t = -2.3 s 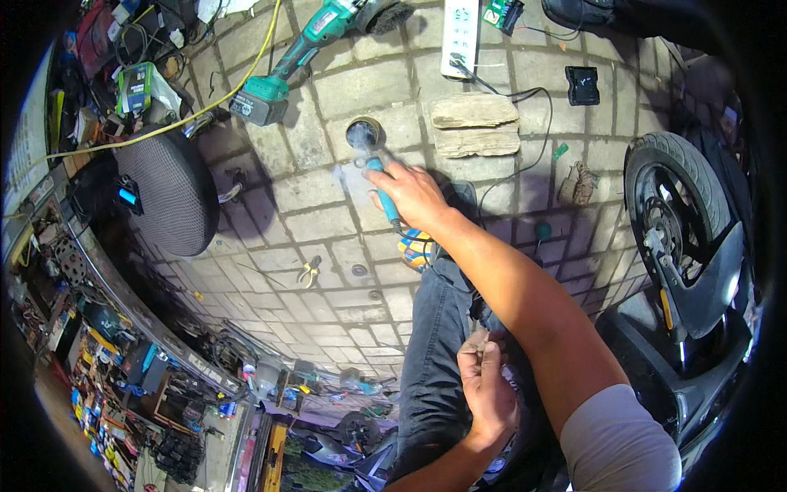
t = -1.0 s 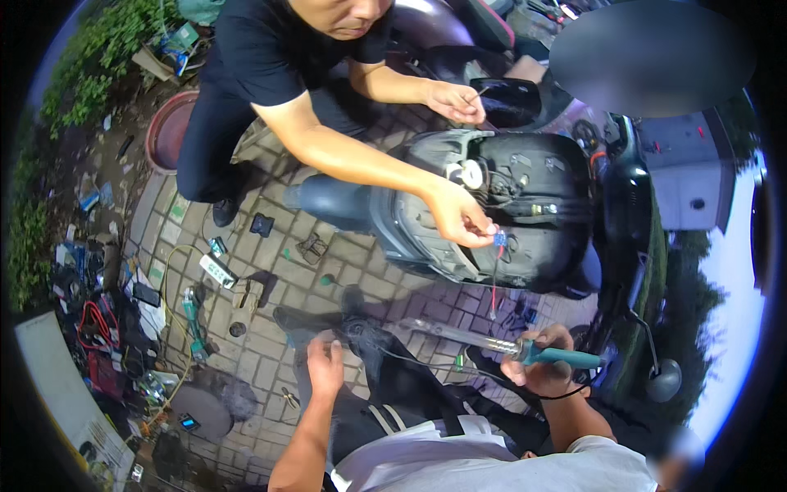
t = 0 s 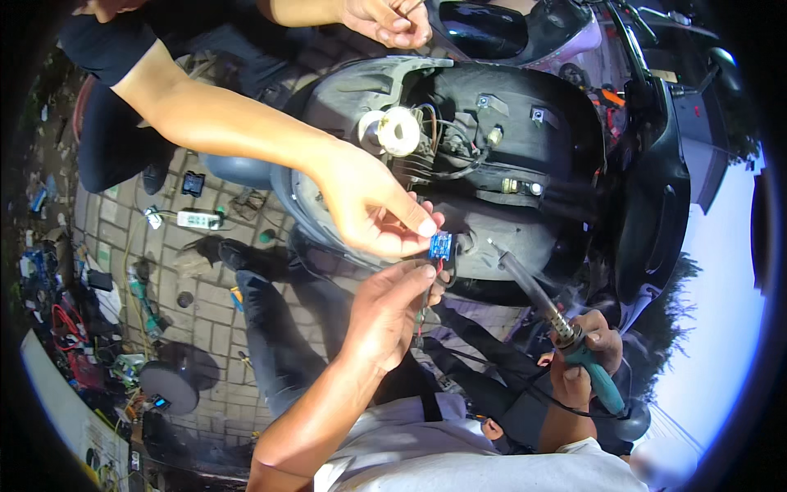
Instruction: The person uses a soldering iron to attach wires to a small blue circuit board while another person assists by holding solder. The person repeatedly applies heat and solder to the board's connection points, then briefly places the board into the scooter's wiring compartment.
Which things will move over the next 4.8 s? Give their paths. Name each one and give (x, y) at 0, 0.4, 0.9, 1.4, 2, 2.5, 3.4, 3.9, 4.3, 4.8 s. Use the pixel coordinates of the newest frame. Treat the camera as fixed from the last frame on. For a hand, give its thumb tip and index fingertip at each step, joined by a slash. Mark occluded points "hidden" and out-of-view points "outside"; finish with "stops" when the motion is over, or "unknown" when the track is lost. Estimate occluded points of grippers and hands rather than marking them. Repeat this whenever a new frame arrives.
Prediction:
teal-handled soldering iron: (567, 336) (575, 322) (552, 305) (537, 310) (532, 309) (535, 306) (534, 279) stops
right hand: (570, 372)/(589, 336) (589, 381)/(603, 306) (571, 333)/(580, 295) (555, 338)/(562, 301) (549, 330)/(557, 299) (548, 326)/(559, 295) (553, 303)/(565, 252) stops

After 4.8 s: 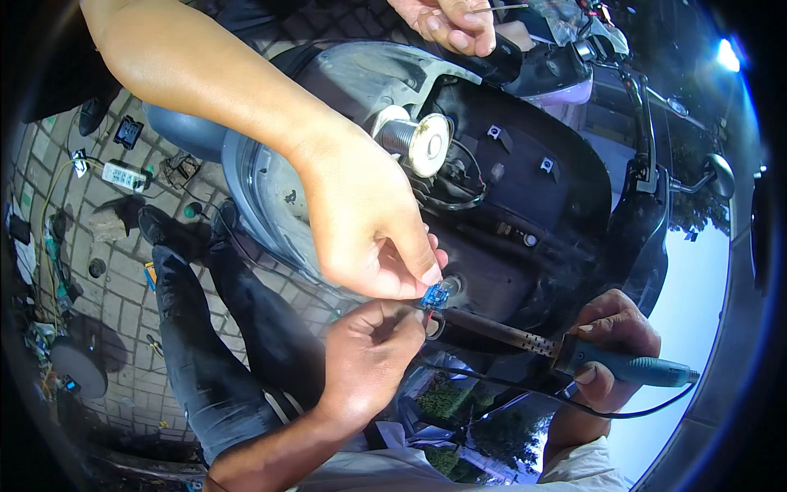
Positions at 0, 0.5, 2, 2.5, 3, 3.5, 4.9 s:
teal-handled soldering iron: (555, 351) (554, 349) (577, 354) (585, 359) (563, 336) (538, 250) (145, 374)
left hand: (412, 327)/(429, 299) (420, 315)/(430, 309) (422, 332)/(426, 322) (418, 318)/(428, 315) (297, 341)/(302, 328) (146, 371)/(153, 366) (168, 366)/(168, 362)
right hand: (581, 380)/(584, 326) (583, 376)/(582, 328) (616, 385)/(606, 327) (618, 380)/(606, 341) (583, 368)/(571, 324) (533, 272)/(545, 255) (152, 384)/(147, 365)

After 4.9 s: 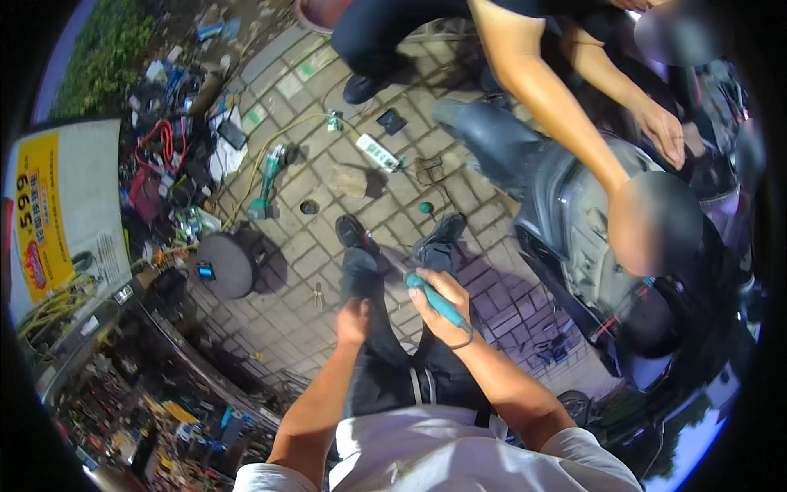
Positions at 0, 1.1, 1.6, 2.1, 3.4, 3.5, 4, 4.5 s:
teal-handled soldering iron: (413, 279) (314, 219) (303, 221) (423, 299) (674, 249) stops
left hand: (365, 303)/(364, 301) (420, 272)/(427, 263) (425, 273)/(430, 267) (408, 329)/(403, 321) (487, 289)/(483, 282) (484, 290)/(481, 283) (476, 293)/(473, 286) (480, 294)/(475, 286)
right hand: (415, 288)/(422, 273) (319, 224)/(311, 217) (308, 229)/(304, 216) (459, 317)/(436, 284) (679, 260)/(678, 254) stops

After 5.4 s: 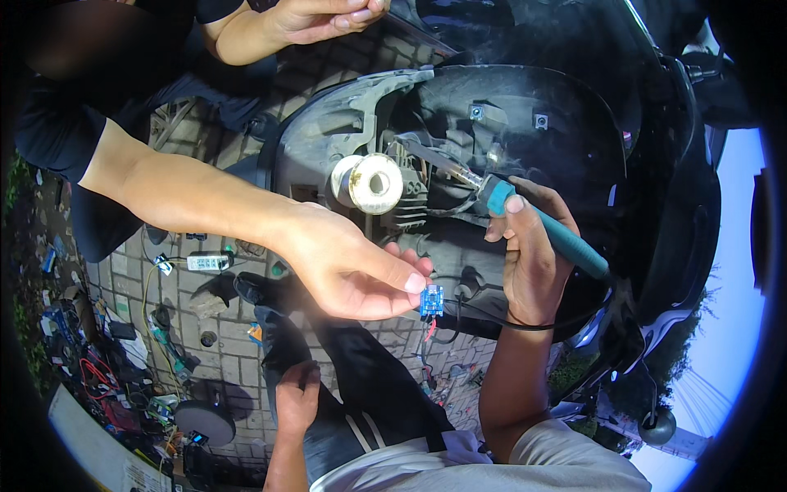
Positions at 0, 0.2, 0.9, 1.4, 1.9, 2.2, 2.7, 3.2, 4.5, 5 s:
teal-handled soldering iron: (486, 187) (486, 186) (485, 185) (488, 187) (488, 187) (491, 188) (578, 325) (598, 393) (581, 343) (580, 331)
thin red and black wire lead: (430, 331) (430, 331) (430, 331) (430, 331) (430, 331) (430, 331) (430, 331) (428, 326) (427, 314) (428, 316)
left hand: (316, 372)/(313, 365) (315, 372)/(313, 365) (316, 372)/(313, 365) (315, 372)/(312, 365) (316, 371)/(313, 365) (315, 371)/(313, 363) (311, 372)/(309, 362) (413, 318)/(422, 302) (430, 322)/(433, 307) (434, 321)/(430, 308)
right hand: (515, 199)/(510, 184) (514, 195)/(509, 184) (516, 195)/(507, 186) (522, 196)/(513, 187) (521, 196)/(511, 187) (524, 198)/(515, 187) (601, 371)/(610, 304) (626, 446)/(634, 398) (595, 399)/(611, 329) (608, 368)/(629, 296)

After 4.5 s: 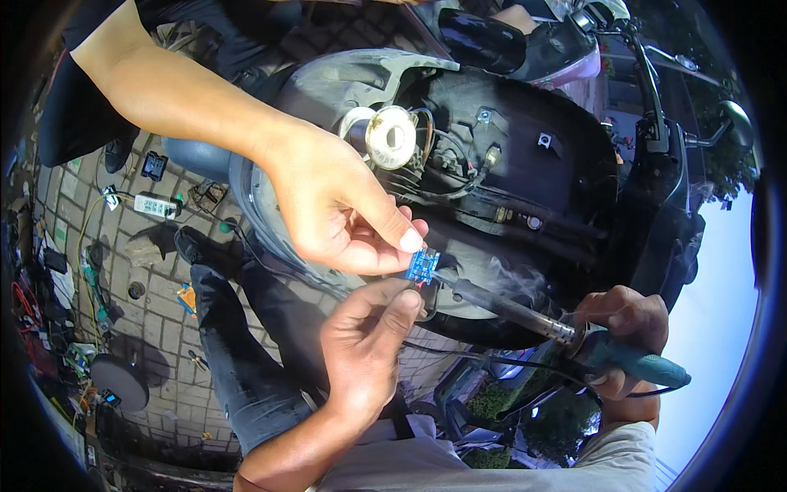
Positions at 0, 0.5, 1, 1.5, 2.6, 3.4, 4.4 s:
teal-handled soldering iron: (573, 337) (573, 326) (567, 323) (563, 326) (591, 311) (592, 310) (580, 328)
left hand: (411, 301)/(414, 287) (415, 301)/(411, 287) (416, 309)/(401, 293) (418, 309)/(402, 296) (432, 295)/(414, 290) (424, 300)/(417, 285) (418, 307)/(411, 293)
right hand: (585, 393)/(604, 323) (605, 358)/(618, 298) (598, 352)/(613, 301) (600, 361)/(610, 305) (628, 349)/(630, 280) (633, 350)/(627, 281) (622, 359)/(631, 301)

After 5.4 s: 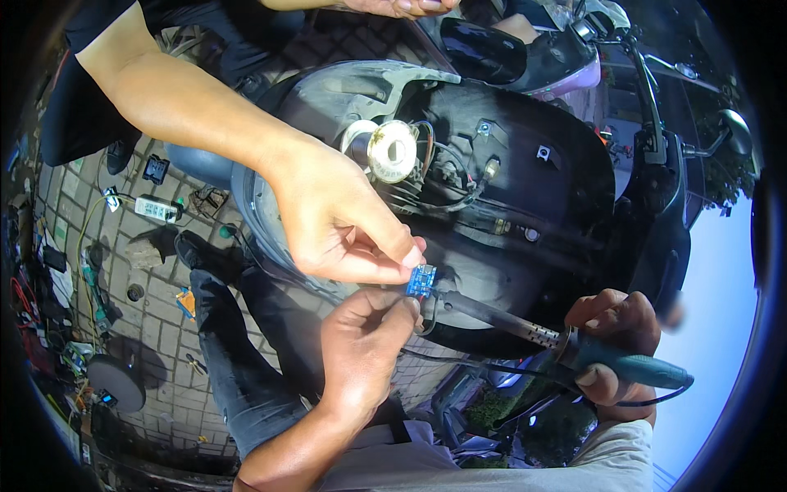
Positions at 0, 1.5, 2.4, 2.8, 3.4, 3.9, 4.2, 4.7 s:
teal-handled soldering iron: (563, 344) (545, 357) (548, 342) (550, 342) (551, 346) stops
right hand: (585, 384)/(600, 324) (555, 405)/(573, 351) (571, 393)/(582, 330) (571, 394)/(585, 327) (574, 396)/(584, 332) (569, 396)/(581, 332) (553, 402)/(584, 337) (561, 392)/(578, 334)

